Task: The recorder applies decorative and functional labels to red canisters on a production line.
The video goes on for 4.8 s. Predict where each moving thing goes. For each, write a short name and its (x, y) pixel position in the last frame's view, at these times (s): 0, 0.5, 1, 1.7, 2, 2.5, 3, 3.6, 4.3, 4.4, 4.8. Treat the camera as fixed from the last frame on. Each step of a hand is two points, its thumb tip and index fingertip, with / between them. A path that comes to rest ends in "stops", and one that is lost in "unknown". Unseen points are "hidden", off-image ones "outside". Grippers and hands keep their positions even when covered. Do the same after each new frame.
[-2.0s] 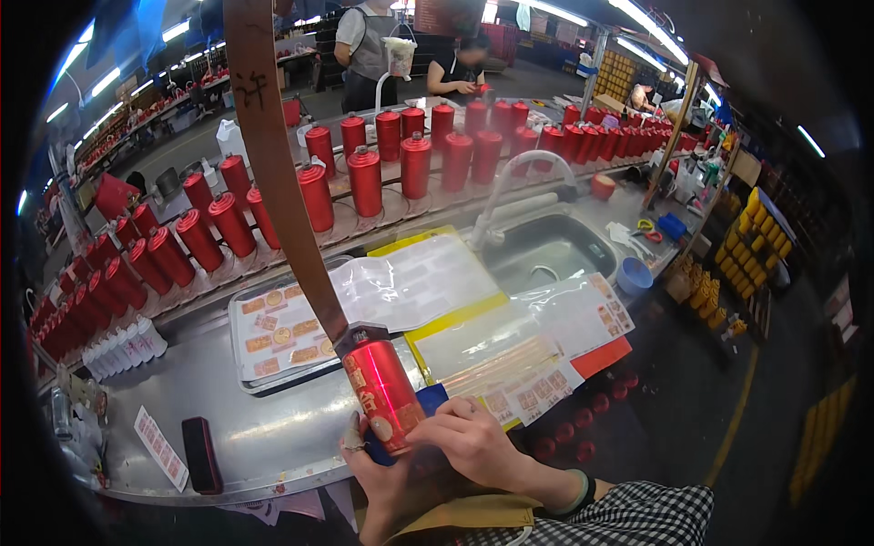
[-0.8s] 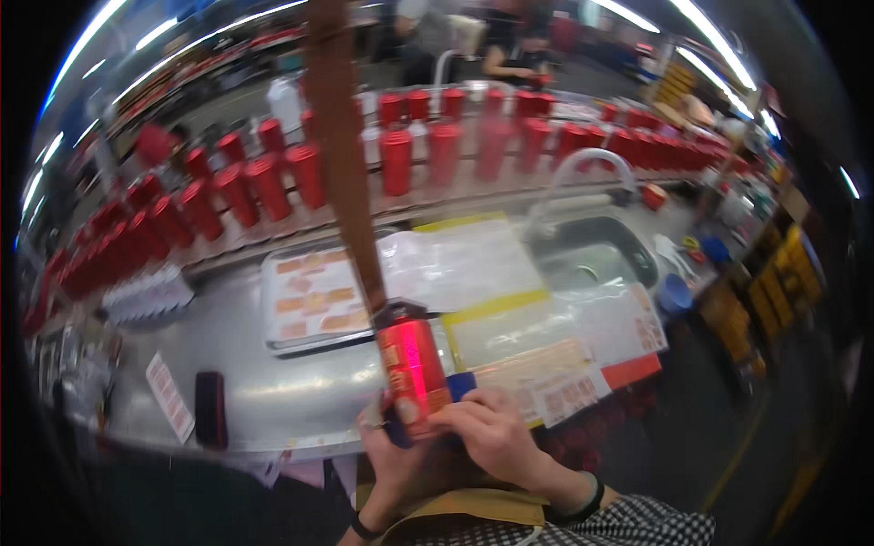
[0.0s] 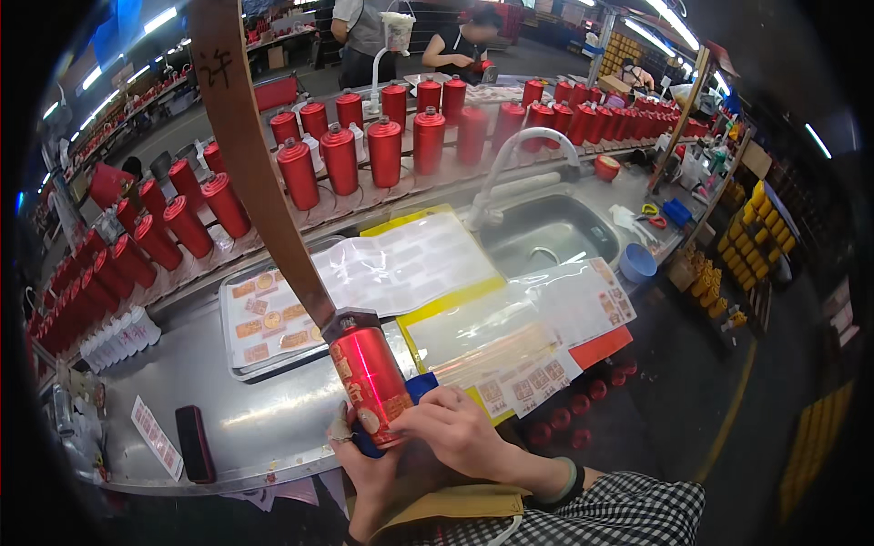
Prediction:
black flat scraper: hidden hidden (415, 407) (461, 393) (476, 385) (471, 400) (430, 394) (374, 393) (379, 377) (380, 379) (360, 375)
left hand: (405, 435)/(344, 408) (403, 436)/(341, 408) (395, 444)/(384, 433) (411, 437)/(338, 389) (409, 427)/(341, 373) (407, 437)/(340, 384) (363, 424)/(336, 389) (371, 428)/(355, 403) (372, 429)/(351, 399) (375, 431)/(353, 401) (380, 431)/(352, 400)
right hand: (409, 432)/(400, 421) (407, 434)/(399, 423) (428, 413)/(418, 402) (456, 396)/(455, 378) (484, 384)/(479, 363) (461, 387)/(449, 366) (417, 404)/(416, 366) (384, 386)/(365, 376) (381, 368)/(367, 361) (380, 372)/(369, 363) (361, 384)/(354, 372)

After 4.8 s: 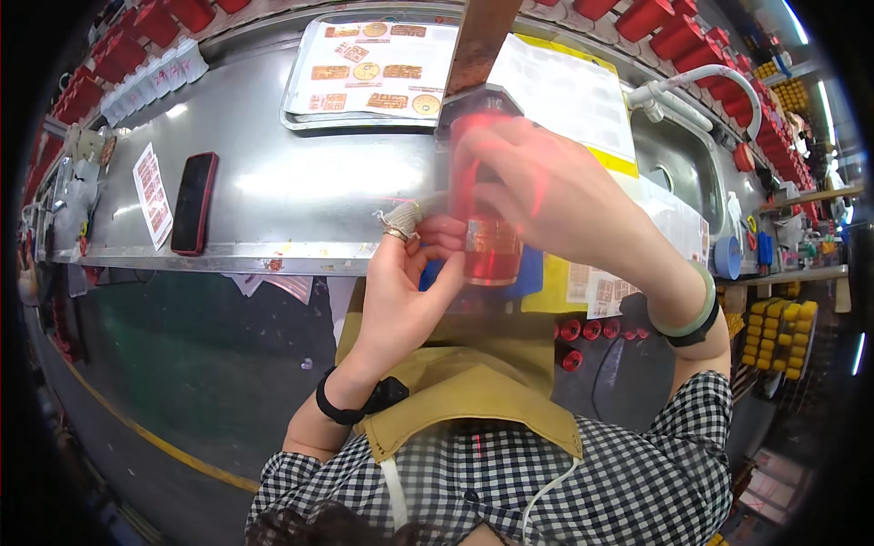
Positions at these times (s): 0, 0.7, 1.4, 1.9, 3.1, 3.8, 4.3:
black flat scraper: (489, 177) (489, 169) (489, 171) (484, 181) (541, 240) stops
left hand: (458, 258)/(444, 203) (461, 261)/(446, 207) (460, 259)/(445, 208) (489, 256)/(460, 206) (439, 211)/(429, 169) (480, 233)/(466, 171) (447, 224)/(418, 167)
right hand: (483, 189)/(484, 169) (483, 183)/(487, 169) (486, 182)/(484, 173) (480, 190)/(478, 178) (506, 238)/(510, 229) stops

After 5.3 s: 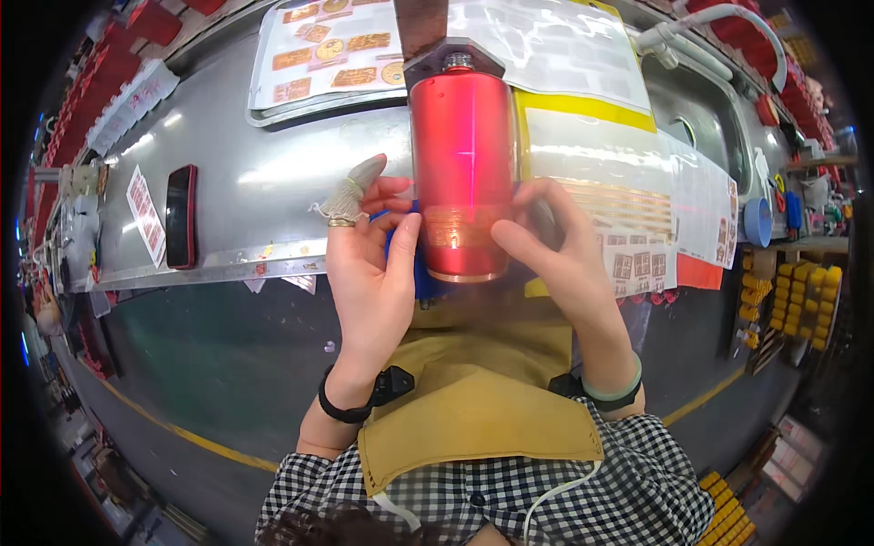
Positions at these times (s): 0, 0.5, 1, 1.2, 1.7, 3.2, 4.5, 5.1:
black flat scraper: (539, 222) (546, 223) (546, 223) (544, 222) (555, 193) (565, 179) (546, 226) (553, 207)
left hand: (414, 216)/(376, 160) (466, 225)/(422, 148) (438, 215)/(421, 153) (423, 219)/(402, 160) (455, 260)/(436, 209) (473, 281)/(414, 171) (452, 252)/(405, 151) (466, 270)/(465, 244)
right hand: (488, 231)/(513, 213) (491, 227)/(525, 209) (492, 225)/(525, 209) (491, 224)/(524, 208) (541, 192)/(548, 138) (570, 177)/(587, 144) (559, 218)/(556, 179) (571, 198)/(568, 158)

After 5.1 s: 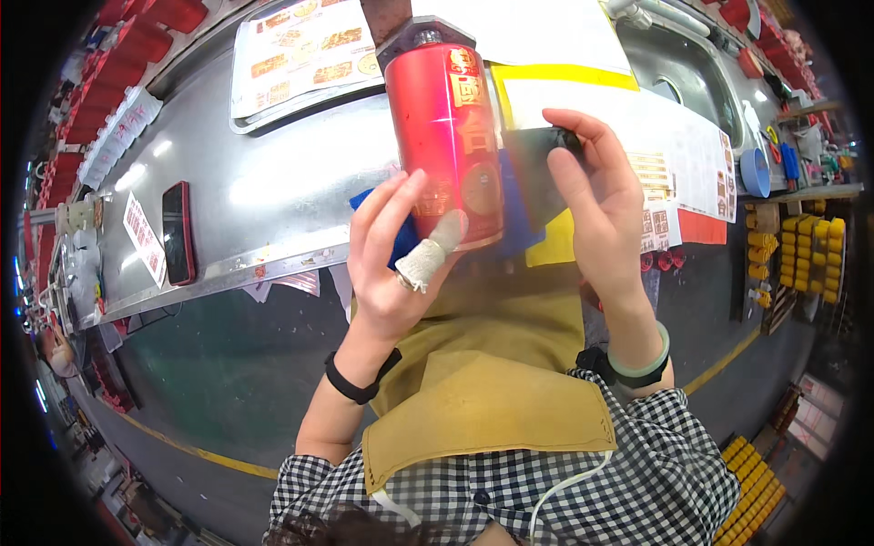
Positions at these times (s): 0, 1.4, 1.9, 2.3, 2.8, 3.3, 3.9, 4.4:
black flat scraper: (539, 167) (525, 134) (446, 176) (456, 126) (492, 164) (519, 128) (556, 80) (560, 107)
left hand: (463, 245)/(457, 216) (452, 233)/(472, 225) (460, 232)/(392, 164) (462, 230)/(403, 156) (460, 230)/(422, 170) (467, 232)/(410, 171) (468, 218)/(480, 176) (473, 235)/(456, 190)
right hand: (556, 155)/(547, 117) (533, 141)/(516, 108) (484, 196)/(459, 161) (500, 127)/(469, 108) (518, 215)/(485, 192) (478, 213)/(444, 186) (557, 83)/(552, 54) (566, 112)/(564, 83)

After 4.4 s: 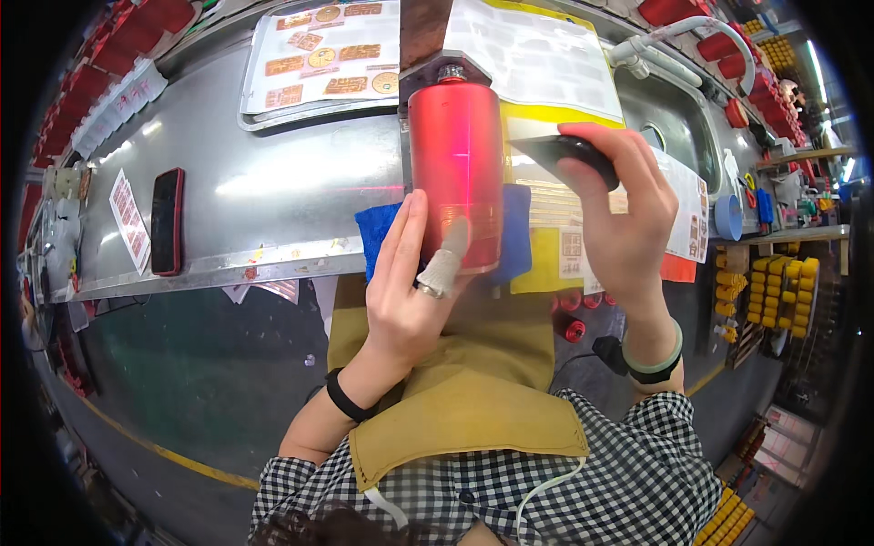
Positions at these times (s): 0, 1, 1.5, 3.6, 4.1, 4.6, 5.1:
black flat scraper: (563, 156) (571, 154) (575, 154) (518, 222) (533, 226) (538, 205) (537, 198)
left hand: (463, 261)/(457, 218) (454, 259)/(395, 185) (465, 272)/(457, 204) (429, 261)/(419, 235) (446, 255)/(474, 236) (445, 260)/(461, 243) (455, 255)/(450, 198)
right hand: (567, 160)/(570, 135) (475, 241)/(460, 229) (572, 159)/(588, 137) (521, 218)/(528, 200) (547, 213)/(556, 190) (545, 203)/(555, 177) (537, 203)/(539, 177)

